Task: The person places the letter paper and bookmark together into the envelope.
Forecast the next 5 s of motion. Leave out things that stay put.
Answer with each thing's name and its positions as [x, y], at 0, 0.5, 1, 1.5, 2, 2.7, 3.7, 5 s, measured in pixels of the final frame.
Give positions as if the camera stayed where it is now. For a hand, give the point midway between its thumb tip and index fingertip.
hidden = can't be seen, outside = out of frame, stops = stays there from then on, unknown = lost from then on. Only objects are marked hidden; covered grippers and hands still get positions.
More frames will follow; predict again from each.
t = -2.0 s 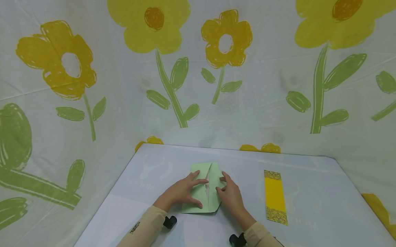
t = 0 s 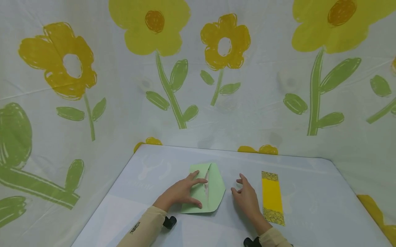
light green envelope: [204, 188] [205, 188] [207, 187] [209, 187] [210, 188] [211, 188] hidden [215, 188]
right hand: [236, 182] [242, 183] [248, 183] [252, 184] [257, 186] [264, 187] [271, 190] [275, 191]

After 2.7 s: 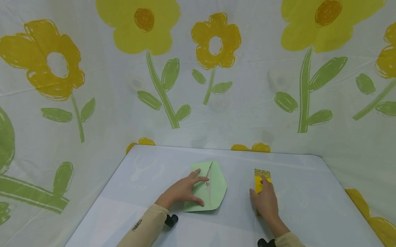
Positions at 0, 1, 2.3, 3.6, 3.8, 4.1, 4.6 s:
right hand: [257, 185] [263, 187] [267, 188] [266, 186] [266, 185] [265, 185] [263, 183]

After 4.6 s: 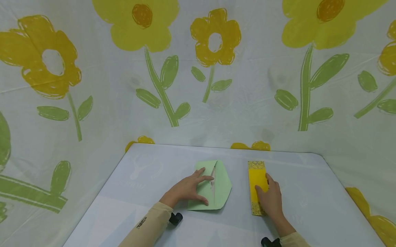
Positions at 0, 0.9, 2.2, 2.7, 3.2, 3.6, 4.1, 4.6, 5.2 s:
yellow bookmark with patterned ends: [257, 187] [249, 183] [241, 182] [237, 182] [233, 182] stops
right hand: [262, 181] [253, 177] [245, 175] [241, 176] [237, 175] [235, 176] stops

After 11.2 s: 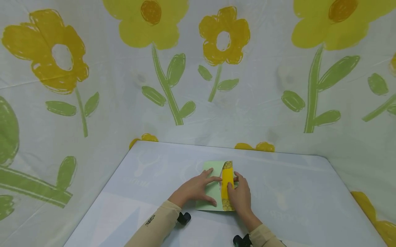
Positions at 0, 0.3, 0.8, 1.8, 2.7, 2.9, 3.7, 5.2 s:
right hand: [232, 178] [232, 180] [229, 181] [228, 180] stops

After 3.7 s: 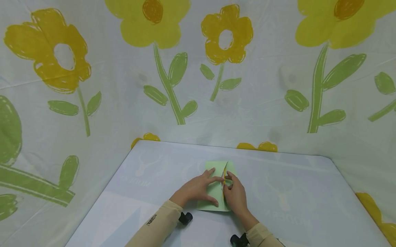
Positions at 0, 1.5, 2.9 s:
right hand: [225, 179] [228, 179] [235, 178]

